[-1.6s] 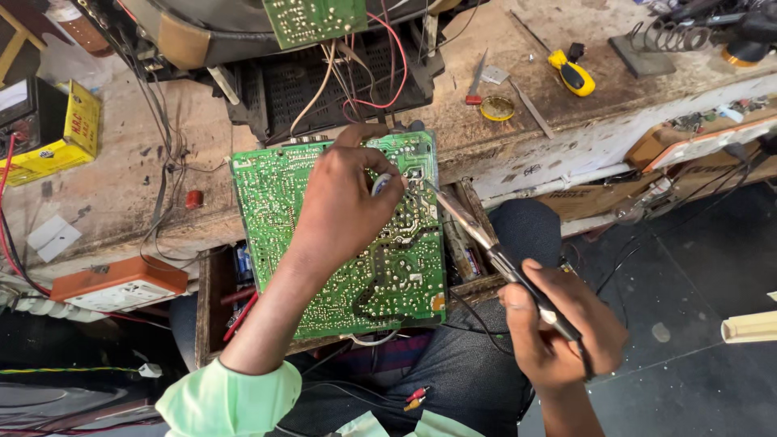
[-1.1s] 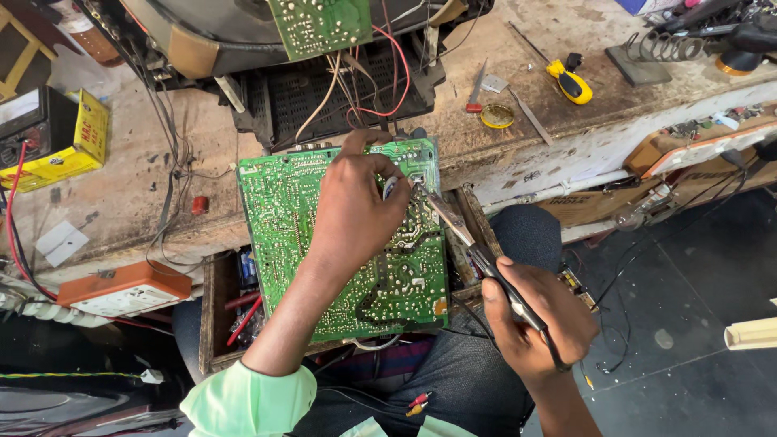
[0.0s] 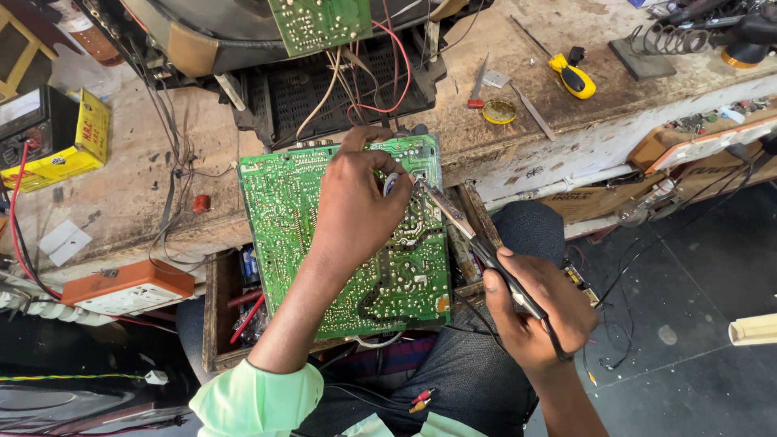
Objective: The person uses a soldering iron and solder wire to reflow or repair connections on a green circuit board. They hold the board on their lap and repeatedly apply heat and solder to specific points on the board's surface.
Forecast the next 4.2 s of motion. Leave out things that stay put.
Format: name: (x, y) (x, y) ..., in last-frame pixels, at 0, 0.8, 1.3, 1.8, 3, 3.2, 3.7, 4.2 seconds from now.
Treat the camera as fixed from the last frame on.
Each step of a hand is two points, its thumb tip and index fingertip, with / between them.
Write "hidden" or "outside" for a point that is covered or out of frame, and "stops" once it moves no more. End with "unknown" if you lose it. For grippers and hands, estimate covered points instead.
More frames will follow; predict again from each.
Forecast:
soldering iron with black handle: (483, 252) (480, 251) (484, 242) (482, 236) (489, 233) (490, 233) stops
small solder wire spool: (392, 185) (393, 190) (397, 197) (399, 199) (397, 198) (396, 199) stops
left hand: (401, 179)/(398, 178) (409, 185)/(401, 181) (411, 203)/(396, 189) (412, 208)/(395, 193) (409, 203)/(394, 190) (409, 203)/(395, 193) (404, 204)/(400, 194) (405, 203)/(401, 195)
right hand: (490, 269)/(506, 252) (485, 268)/(502, 246) (488, 262)/(505, 236) (487, 258)/(503, 224) (494, 253)/(512, 223) (497, 255)/(514, 226) (503, 251)/(517, 222) (508, 251)/(521, 222)

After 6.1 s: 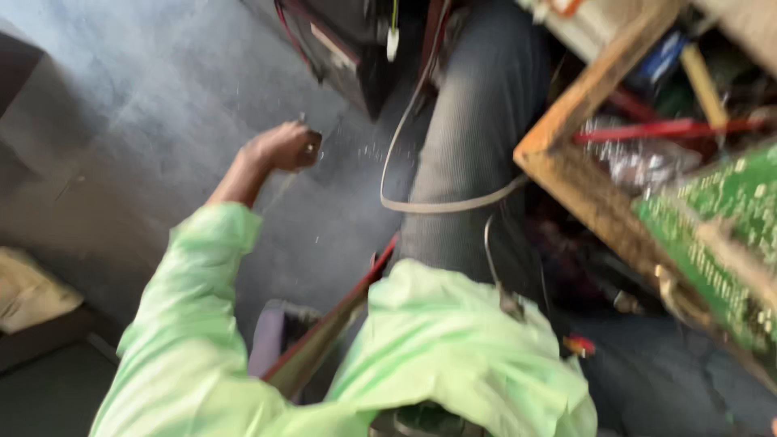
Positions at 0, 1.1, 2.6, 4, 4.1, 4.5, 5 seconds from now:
left hand: (308, 131)/(309, 128) outside outside outside outside outside outside
right hand: (696, 290)/(726, 275) outside outside outside outside outside outside

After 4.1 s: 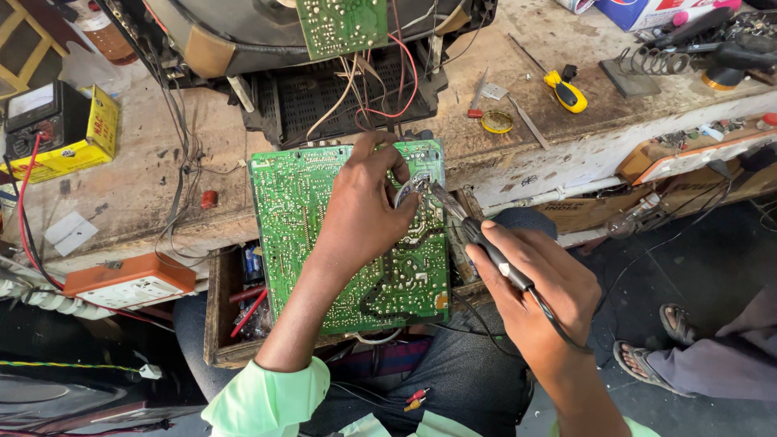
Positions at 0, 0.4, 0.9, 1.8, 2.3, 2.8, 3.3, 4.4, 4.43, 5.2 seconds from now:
soldering iron with black handle: (475, 232) (490, 220) (503, 223) (501, 229) (502, 230) (552, 217) (522, 190) stops
small solder wire spool: (404, 194) (404, 195) (407, 202) (407, 205) (406, 205) (310, 150) (229, 164) (229, 162) (229, 162) (235, 159)
left hand: (412, 199)/(396, 182) (411, 198)/(396, 186) (417, 202)/(406, 195) (418, 207)/(414, 196) (422, 206)/(421, 194) (328, 146)/(324, 141) (234, 151)/(238, 145) (228, 149)/(240, 149) (229, 149)/(240, 149) (234, 145)/(245, 144)
right hand: (472, 250)/(489, 221) (495, 234)/(511, 207) (511, 240)/(528, 215) (510, 243)/(527, 221) (512, 245)/(529, 221) (590, 209)/(583, 217) (556, 175)/(549, 191) stops

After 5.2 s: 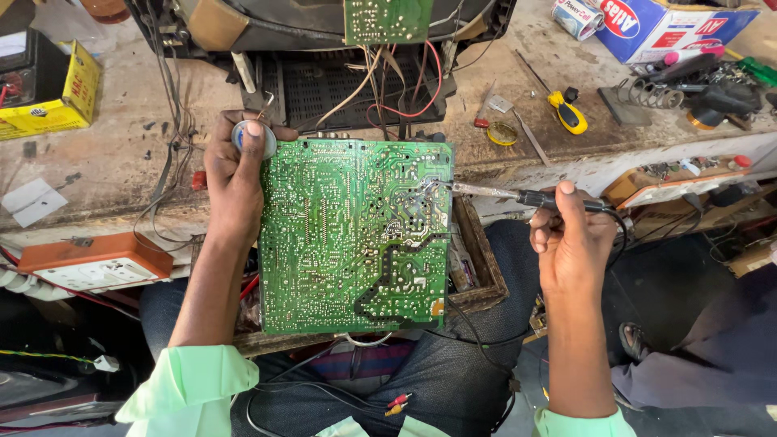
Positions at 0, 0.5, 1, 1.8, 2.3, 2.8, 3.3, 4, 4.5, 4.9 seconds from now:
soldering iron with black handle: (531, 198) (530, 203) (523, 204) (521, 205) (519, 205) (519, 203) (517, 204) (525, 215) (517, 234) (497, 236)
small solder wire spool: (251, 138) (251, 139) (252, 141) (256, 138) (258, 138) (258, 136) (260, 135) (258, 139) (382, 189) (387, 187)
left hand: (254, 124)/(262, 124) (254, 125)/(264, 129) (254, 124)/(264, 126) (258, 124)/(266, 126) (262, 122)/(269, 126) (261, 122)/(268, 125) (263, 121)/(269, 124) (269, 122)/(272, 122) (395, 186)/(391, 182) (403, 186)/(400, 181)
right hand: (566, 188)/(557, 200) (568, 195)/(552, 203) (560, 194)/(548, 202) (557, 197)/(545, 204) (555, 199)/(541, 202) (552, 200)/(540, 201) (550, 201)/(537, 201) (561, 213)/(549, 213) (540, 245)/(546, 228) (514, 250)/(524, 232)

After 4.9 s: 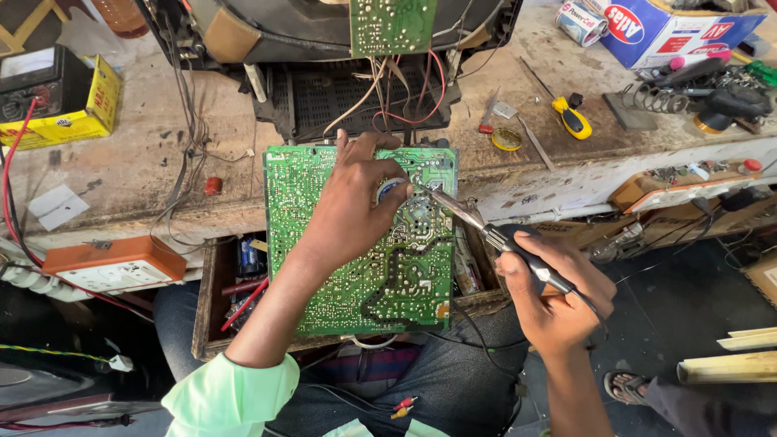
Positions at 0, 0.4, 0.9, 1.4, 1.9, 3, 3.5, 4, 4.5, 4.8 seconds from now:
soldering iron with black handle: (497, 238) (496, 232) (497, 229) (495, 223) (492, 211) (487, 219) (495, 221) (534, 224) (508, 216) (506, 213)
small solder wire spool: (390, 191) (386, 190) (385, 189) (384, 189) (381, 187) (381, 184) (382, 187) (392, 177) (397, 174) (398, 174)
left hand: (406, 189)/(402, 185) (403, 187)/(403, 184) (402, 188)/(402, 185) (399, 187)/(399, 185) (395, 185)/(394, 182) (395, 181)/(394, 180) (400, 185)/(397, 182) (413, 175)/(408, 172) stops
right hand: (513, 252)/(523, 234) (512, 247)/(524, 229) (512, 243)/(523, 227) (510, 236)/(520, 219) (503, 228)/(514, 205) (494, 235)/(509, 211) (506, 237)/(520, 215) (549, 236)/(561, 219) (519, 233)/(532, 215) (517, 229)/(531, 212)

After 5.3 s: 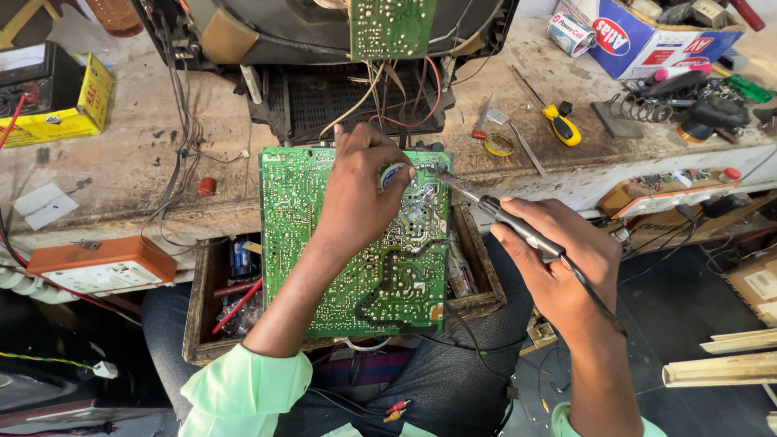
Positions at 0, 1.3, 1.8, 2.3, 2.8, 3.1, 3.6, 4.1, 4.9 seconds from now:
soldering iron with black handle: (492, 206) (495, 195) (499, 191) (499, 193) (500, 190) (501, 194) (504, 197) (506, 199) hidden
small solder wire spool: (393, 175) (391, 174) (391, 176) (393, 178) (393, 177) (395, 181) (394, 178) (396, 179) (274, 245)
left hand: (408, 171)/(404, 169) (404, 170)/(400, 168) (405, 172)/(401, 169) (406, 173)/(402, 169) (406, 174)/(403, 171) (409, 175)/(404, 172) (410, 174)/(405, 169) (409, 177)/(406, 172) (297, 245)/(284, 233)
right hand: (498, 230)/(511, 199) (501, 216)/(514, 185) (504, 210)/(517, 180) (504, 210)/(519, 180) (508, 211)/(520, 180) (508, 219)/(521, 185) (512, 218)/(526, 190) (517, 217)/(527, 195) unknown

